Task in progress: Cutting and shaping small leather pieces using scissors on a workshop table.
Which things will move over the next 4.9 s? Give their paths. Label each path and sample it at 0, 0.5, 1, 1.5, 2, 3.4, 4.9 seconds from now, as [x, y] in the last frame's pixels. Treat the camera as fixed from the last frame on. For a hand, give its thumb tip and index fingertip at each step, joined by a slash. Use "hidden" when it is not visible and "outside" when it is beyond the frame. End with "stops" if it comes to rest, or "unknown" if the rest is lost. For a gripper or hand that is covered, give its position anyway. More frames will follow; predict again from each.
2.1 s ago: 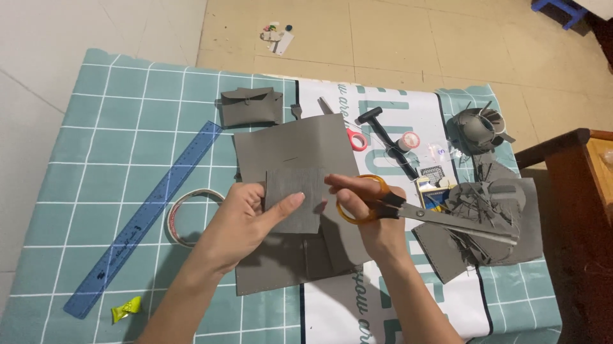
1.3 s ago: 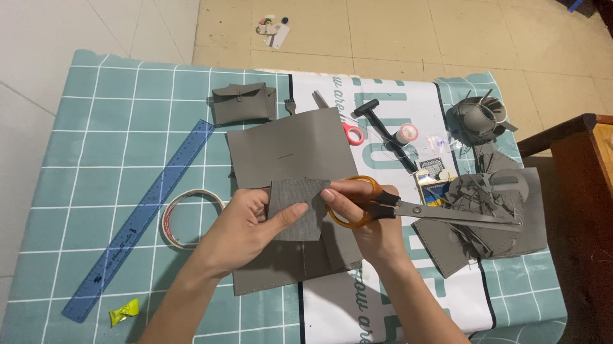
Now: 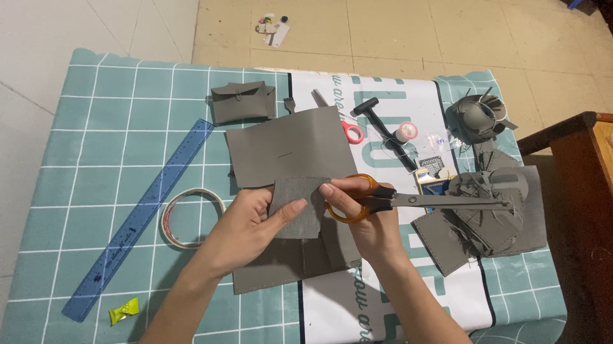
orange-handled scissors: [399, 200] [399, 198] [393, 188] [398, 180] [403, 188] [389, 193] [392, 188]
small gray leather rectangle: [298, 207] [299, 207] [295, 205] [287, 181] [302, 181] [275, 176] [298, 205]
left hand: [295, 203]/[282, 228] [296, 202]/[282, 226] [298, 197]/[303, 212] [277, 184]/[302, 167] [244, 183]/[256, 130] [297, 189]/[285, 220] [300, 210]/[296, 224]
right hand: [326, 188]/[324, 182] [324, 188]/[325, 182] [318, 184]/[316, 176] [346, 171]/[327, 177] [320, 194]/[322, 187] [308, 203]/[309, 194] [315, 200]/[326, 202]

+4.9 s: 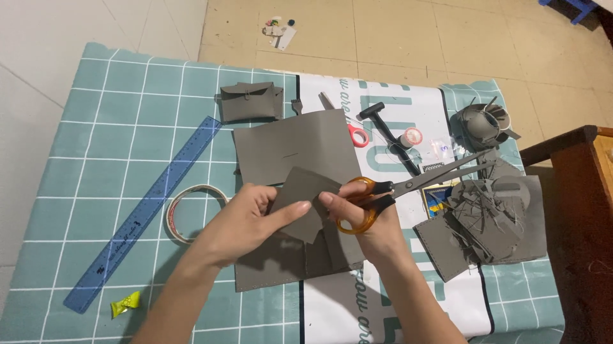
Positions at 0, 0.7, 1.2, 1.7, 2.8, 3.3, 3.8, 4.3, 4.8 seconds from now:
orange-handled scissors: [398, 189] [386, 193] [342, 185] [334, 210] [375, 166] [380, 169] [331, 185] [307, 199] [308, 200]
small gray leather rectangle: [305, 203] [300, 178] [251, 156] [252, 156] [283, 171] [284, 174] [261, 162] stops
left hand: [307, 208]/[302, 221] [304, 173]/[314, 174] [253, 155]/[260, 153] [249, 155]/[263, 158] [291, 162]/[282, 186] [293, 163]/[296, 181] [264, 157]/[276, 164] [264, 166]/[275, 173] [264, 166]/[276, 170]
right hand: [322, 198]/[332, 202] [323, 183]/[319, 195] [306, 228]/[310, 222] [332, 247]/[326, 232] [313, 193]/[318, 187] [314, 191]/[319, 189] [357, 210]/[304, 214] [322, 240]/[302, 240] [320, 238]/[304, 240]

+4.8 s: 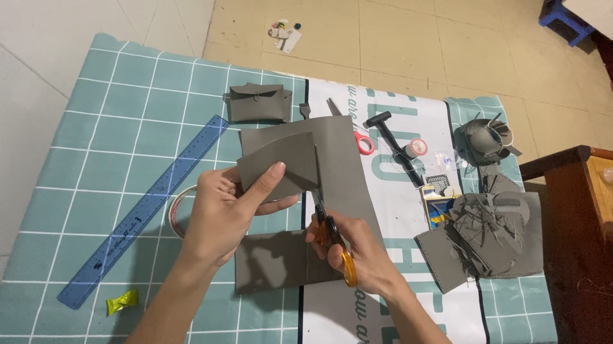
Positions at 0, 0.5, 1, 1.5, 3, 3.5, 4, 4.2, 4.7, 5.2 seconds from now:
orange-handled scissors: [321, 205] [324, 204] [408, 192] [418, 199] [316, 208] stops
small gray leather rectangle: [279, 167] [278, 168] [316, 217] [323, 195] [278, 167] [279, 169] [277, 167] [279, 167] [275, 165] [269, 165]
left hand: [280, 170]/[290, 174] [279, 171]/[288, 172] [314, 217]/[319, 223] [314, 193]/[315, 198] [279, 156]/[280, 168] [280, 158]/[257, 193] [279, 156]/[267, 187] [280, 158]/[260, 192] [275, 157]/[279, 166] [271, 156]/[276, 152]
right hand: [335, 244]/[312, 245] [347, 246]/[309, 241] [337, 211]/[340, 202] [347, 194]/[354, 195] [324, 243]/[304, 258] [313, 236]/[308, 260] [324, 240]/[307, 262] [323, 239]/[309, 263] [317, 239]/[310, 264] [321, 243]/[312, 269]

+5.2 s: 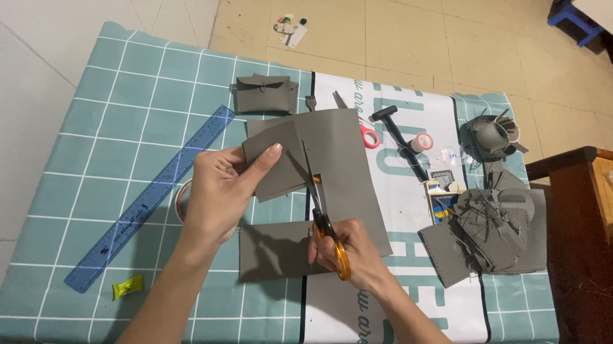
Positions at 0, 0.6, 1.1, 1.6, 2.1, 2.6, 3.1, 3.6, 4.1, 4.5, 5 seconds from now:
orange-handled scissors: [318, 205] [317, 205] [322, 208] [320, 208] [328, 209] [324, 208] [331, 210] [337, 213] stops
small gray leather rectangle: [275, 161] [275, 160] [287, 172] [282, 170] [297, 178] [292, 176] [300, 184] [306, 191] [304, 187] [311, 196] [306, 193]
left hand: [277, 151]/[281, 147] [274, 151]/[280, 148] [288, 161]/[259, 195] [283, 160]/[288, 162] [297, 167]/[257, 198] [294, 166]/[297, 174] [300, 173]/[268, 203] [306, 178]/[304, 189] [305, 178]/[301, 195] [313, 183]/[305, 207] [310, 182]/[309, 197]
right hand: [325, 241]/[315, 266] [320, 237]/[319, 267] [331, 239]/[319, 267] [319, 234]/[318, 266] [334, 234]/[320, 264] [323, 234]/[320, 263] [336, 233]/[324, 264] [334, 229]/[325, 263] [325, 225]/[324, 262] [330, 222]/[326, 261] [324, 223]/[323, 259]

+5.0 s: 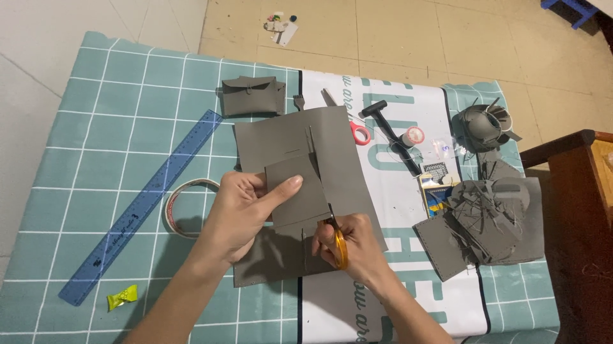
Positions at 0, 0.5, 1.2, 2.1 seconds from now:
orange-handled scissors: [330, 210] [334, 210] [375, 196] [367, 218]
small gray leather rectangle: [297, 193] [303, 197] [263, 152] [230, 145]
left hand: [300, 182]/[300, 197] [308, 184]/[303, 202] [258, 142]/[267, 146] [218, 144]/[225, 134]
right hand: [316, 223]/[319, 258] [319, 216]/[320, 254] [367, 223]/[384, 210] [296, 184]/[292, 179]

